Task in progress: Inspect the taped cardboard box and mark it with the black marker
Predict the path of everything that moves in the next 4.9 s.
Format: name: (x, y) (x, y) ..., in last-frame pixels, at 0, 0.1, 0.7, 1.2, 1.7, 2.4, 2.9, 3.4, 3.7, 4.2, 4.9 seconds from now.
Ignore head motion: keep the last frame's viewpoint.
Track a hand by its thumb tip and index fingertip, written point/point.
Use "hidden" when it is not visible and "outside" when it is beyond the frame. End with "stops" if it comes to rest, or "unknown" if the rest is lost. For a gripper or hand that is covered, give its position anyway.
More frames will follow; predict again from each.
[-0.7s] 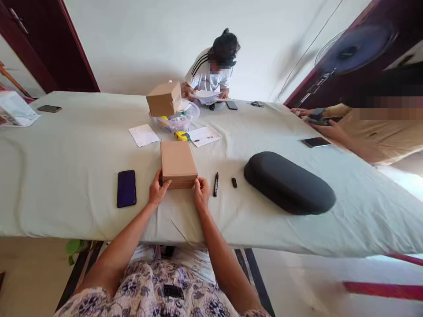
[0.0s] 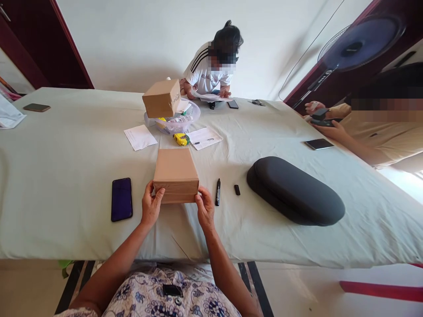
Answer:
taped cardboard box: (176, 175) (177, 178) (182, 183) (177, 190) (185, 186) (179, 180) (179, 181) (183, 180) (184, 180) (176, 181) (175, 180)
left hand: (163, 188)/(158, 181) (164, 191)/(160, 182) (181, 201)/(158, 177) (174, 208)/(154, 184) (176, 204)/(163, 183) (165, 199)/(157, 184) (159, 202)/(159, 195) (160, 202)/(158, 191) (157, 204)/(152, 188) (156, 198)/(154, 181) (167, 194)/(155, 180)
right hand: (197, 195)/(195, 189) (200, 196)/(197, 191) (201, 189)/(202, 183) (183, 205)/(201, 188) (206, 198)/(205, 187) (196, 200)/(192, 196) (194, 205)/(189, 204) (189, 206)/(189, 207) (184, 206)/(183, 212) (199, 209)/(194, 207) (175, 190)/(193, 177)

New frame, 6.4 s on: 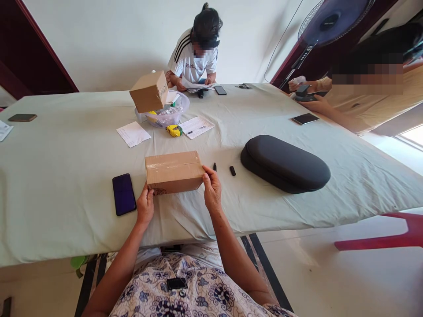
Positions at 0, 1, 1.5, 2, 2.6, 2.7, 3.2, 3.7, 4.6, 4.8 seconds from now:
left hand: (151, 189)/(151, 184) (151, 181)/(148, 174) (156, 196)/(154, 187) (149, 188)/(149, 184) (160, 187)/(162, 186) (162, 188)/(162, 190) (166, 185)/(169, 178) (179, 192)/(171, 184) (183, 183)/(189, 189) (187, 182)/(190, 186)
right hand: (204, 174)/(202, 168) (201, 176)/(200, 170) (202, 175)/(201, 170) (204, 175)/(204, 172) (174, 183)/(172, 170) (178, 179)/(177, 171) (192, 182)/(190, 174) (197, 175)/(192, 164) (194, 153)/(185, 151) (194, 150)/(186, 148)

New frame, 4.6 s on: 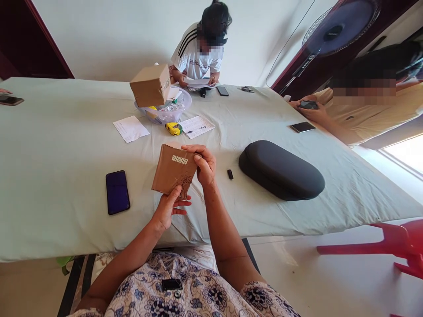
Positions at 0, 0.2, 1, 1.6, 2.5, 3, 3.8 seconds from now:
black marker: hidden hidden hidden (208, 174) (215, 194) (207, 205) (210, 202)
left hand: (181, 185)/(186, 190) (186, 184)/(187, 188) (180, 188)/(185, 201) (179, 193)/(185, 201) (177, 190)/(183, 199) (175, 186)/(185, 196) (172, 187)/(184, 202)
right hand: (195, 155)/(186, 152) (195, 151)/(187, 148) (198, 153)/(190, 145) (209, 184)/(203, 179) (210, 191)/(211, 187) (198, 201)/(197, 198) (202, 198)/(200, 195)

